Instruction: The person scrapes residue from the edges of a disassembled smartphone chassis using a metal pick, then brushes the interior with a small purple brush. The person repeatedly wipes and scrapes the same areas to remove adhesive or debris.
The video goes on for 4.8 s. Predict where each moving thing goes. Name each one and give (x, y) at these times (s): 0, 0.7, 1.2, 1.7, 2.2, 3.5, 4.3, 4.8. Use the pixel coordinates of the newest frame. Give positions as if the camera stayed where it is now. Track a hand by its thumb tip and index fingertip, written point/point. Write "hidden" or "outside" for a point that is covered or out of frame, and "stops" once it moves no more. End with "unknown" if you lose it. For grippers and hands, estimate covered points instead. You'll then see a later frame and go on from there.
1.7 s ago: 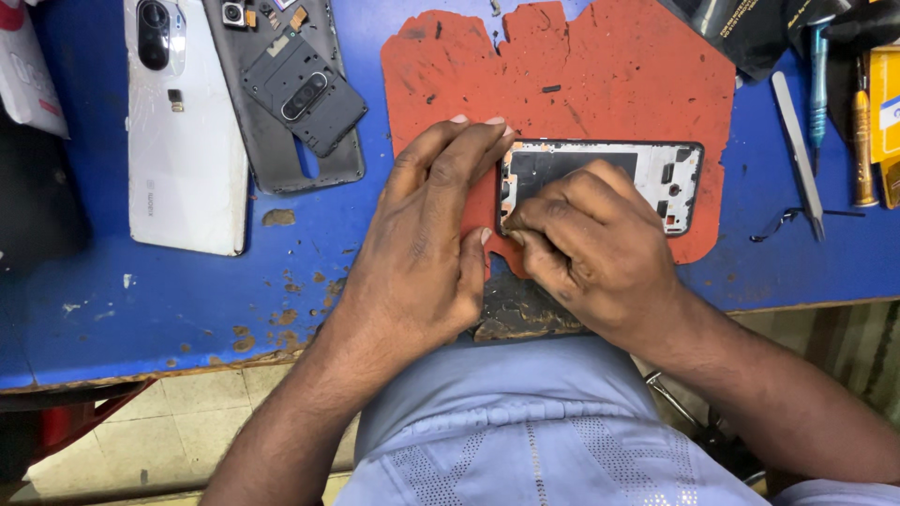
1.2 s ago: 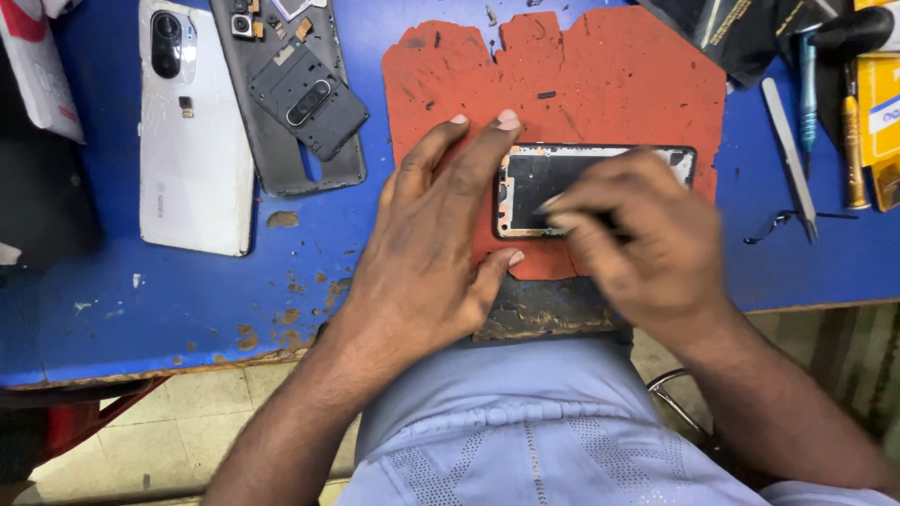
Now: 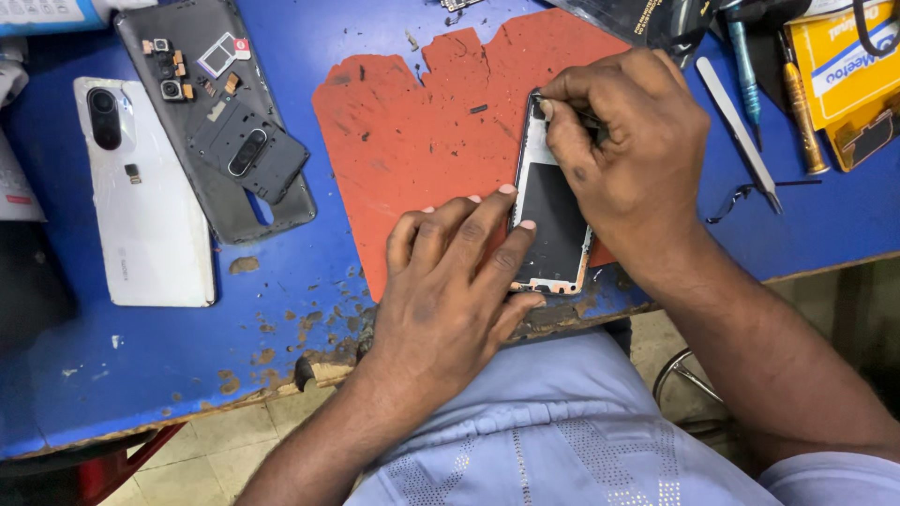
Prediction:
smartphone chassis: (554, 194) (553, 194) (552, 192) (553, 193) (553, 193) (553, 193) (540, 200) (460, 284)
small metal scraper blade: (539, 98) (537, 103) (535, 119) (518, 172) (539, 103) (524, 163) (591, 126) (535, 297)
left hand: (539, 306)/(526, 227) (533, 306)/(519, 231) (533, 304)/(518, 228) (530, 305)/(516, 227) (532, 305)/(521, 227) (531, 304)/(517, 227) (551, 306)/(510, 215) (462, 256)/(364, 189)
right hand: (565, 107)/(560, 101) (555, 112)/(556, 107) (547, 123)/(550, 116) (524, 176)/(531, 166) (560, 109)/(558, 101) (529, 168)/(537, 158) (600, 134)/(616, 131) (556, 298)/(547, 289)

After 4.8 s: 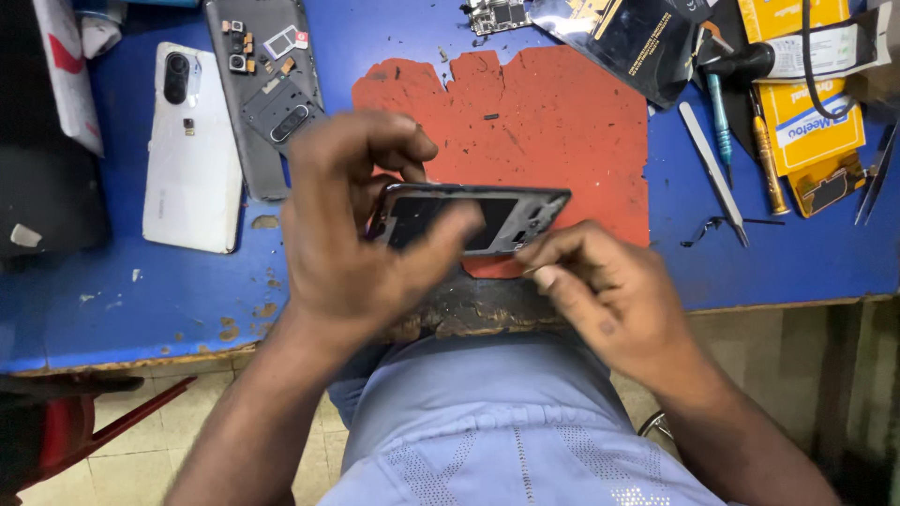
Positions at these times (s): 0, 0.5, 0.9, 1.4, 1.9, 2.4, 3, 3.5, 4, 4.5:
smartphone chassis: (471, 221) (521, 218) (470, 219) (465, 180) (460, 168) (461, 169) (461, 172) stops
small metal scraper blade: (529, 271) (545, 249) (531, 191) (512, 120) (492, 91) (489, 94) (487, 109) (492, 122) stops
left hand: (474, 205)/(407, 122) (482, 202)/(482, 114) (490, 157)/(491, 84) (476, 120)/(463, 55) (468, 102)/(457, 55) (469, 104)/(458, 58) (469, 107)/(458, 60) (466, 109)/(454, 61) stops
right hand: (547, 273)/(539, 265) (559, 250)/(549, 246) (582, 208)/(577, 199) (533, 130)/(527, 113) (508, 100)/(505, 87) (498, 103)/(500, 85) (494, 113)/(500, 103) (494, 130)/(501, 120) stops

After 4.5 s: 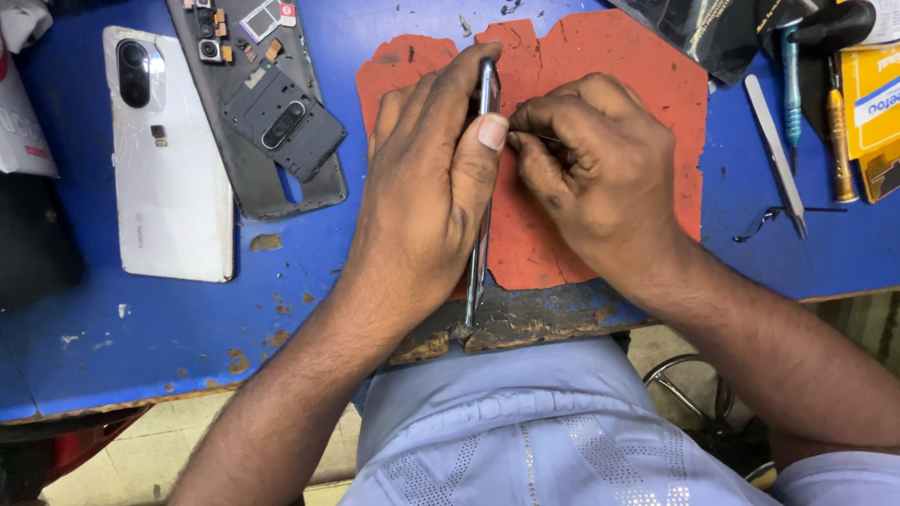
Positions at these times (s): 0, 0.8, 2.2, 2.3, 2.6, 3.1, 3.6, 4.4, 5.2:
small metal scraper blade: (516, 132) (515, 143) (506, 172) (504, 178) (499, 194) (502, 192) (498, 205) (498, 219) (494, 236)
left hand: (496, 126)/(473, 62) (493, 129)/(471, 64) (490, 128)/(468, 69) (491, 128)/(470, 69) (488, 129)/(468, 69) (488, 131)/(467, 68) (486, 129)/(465, 71) (485, 131)/(467, 73) (478, 131)/(461, 72)
right hand: (519, 139)/(528, 121) (513, 149)/(528, 137) (509, 182)/(517, 163) (507, 187)/(515, 172) (505, 205)/(509, 188) (510, 199)/(519, 188) (505, 211)/(511, 201) (502, 221)/(510, 213) (503, 241)/(506, 232)

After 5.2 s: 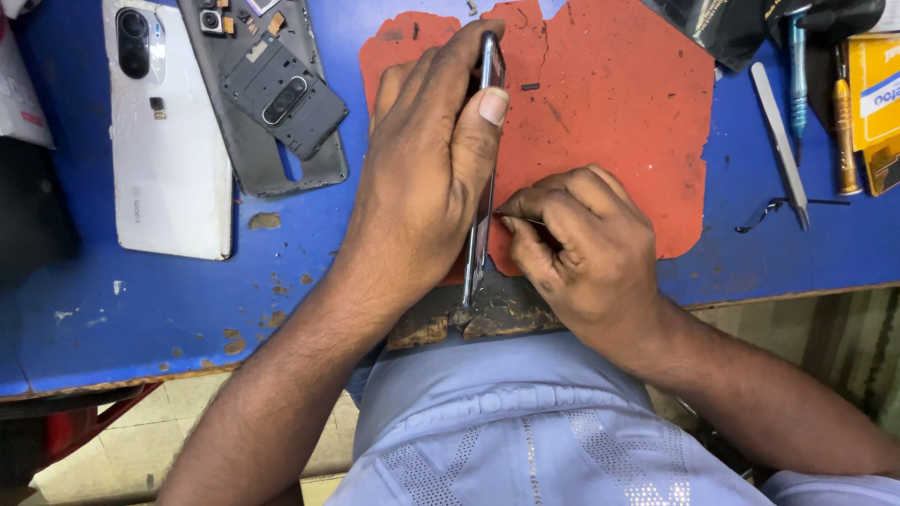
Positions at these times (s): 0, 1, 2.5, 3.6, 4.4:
small metal scraper blade: (505, 215) (503, 224) (498, 236) (499, 253) (492, 244)
right hand: (515, 220)/(518, 211) (510, 230)/(517, 218) (497, 244)/(509, 233) (506, 260)/(509, 246) (505, 254)/(503, 239)

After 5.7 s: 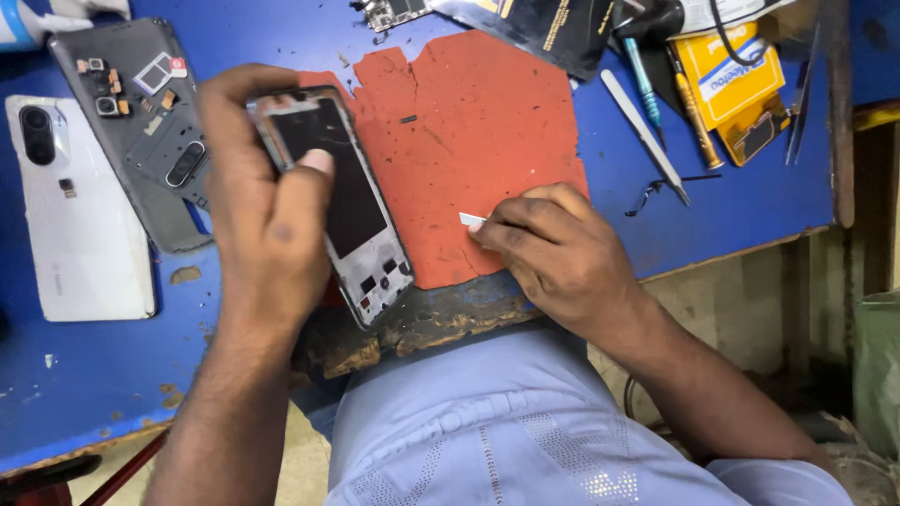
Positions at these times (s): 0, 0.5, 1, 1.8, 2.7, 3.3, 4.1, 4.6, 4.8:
smartphone chassis: (337, 205) (328, 182) (382, 217) (418, 253) (421, 234) (406, 230) stops
small metal scraper blade: (474, 221) (465, 231) (487, 212) (466, 230) (503, 185) (388, 225) (390, 220) (402, 209) (415, 198)
left hand: (315, 164)/(284, 86) (291, 189)/(214, 127) (329, 239)/(289, 163) (382, 319)/(323, 197) (410, 321)/(320, 233) (394, 323)/(318, 240) stops
right hand: (496, 247)/(485, 229) (485, 247)/(490, 234) (494, 226)/(514, 215) (481, 229)/(476, 217) (514, 193)/(525, 175) (396, 228)/(400, 221) (398, 226)/(405, 220) (411, 215)/(419, 209) (423, 207)/(431, 200)

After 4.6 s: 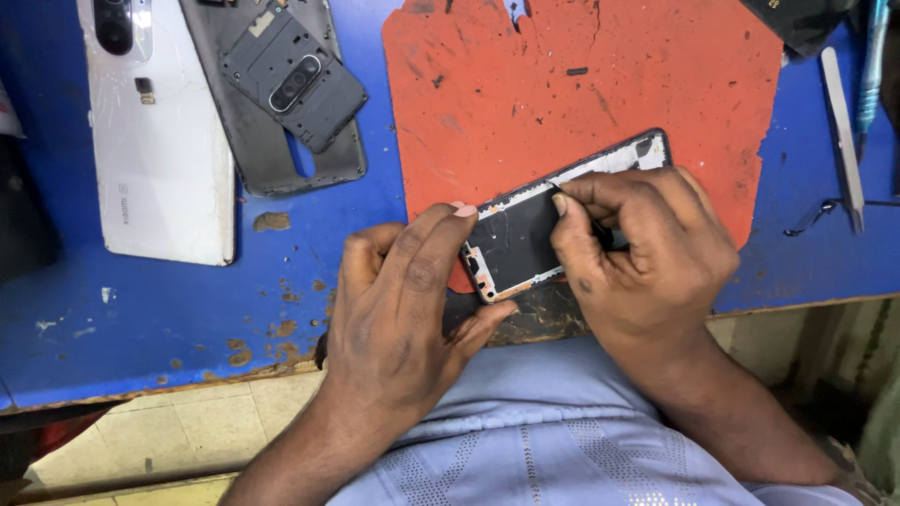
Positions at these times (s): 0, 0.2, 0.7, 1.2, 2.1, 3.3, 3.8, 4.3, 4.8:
small metal scraper blade: (557, 190) (577, 181) (614, 162) (616, 167) (604, 165) (607, 162) (603, 168) stops
right hand: (564, 200)/(581, 196) (581, 192)/(601, 189) (616, 172)/(638, 177) (619, 174)/(637, 175) (609, 178)/(633, 179) (610, 168)/(633, 178) (607, 175)/(629, 177) (608, 177)/(628, 181) (609, 183)/(627, 182)

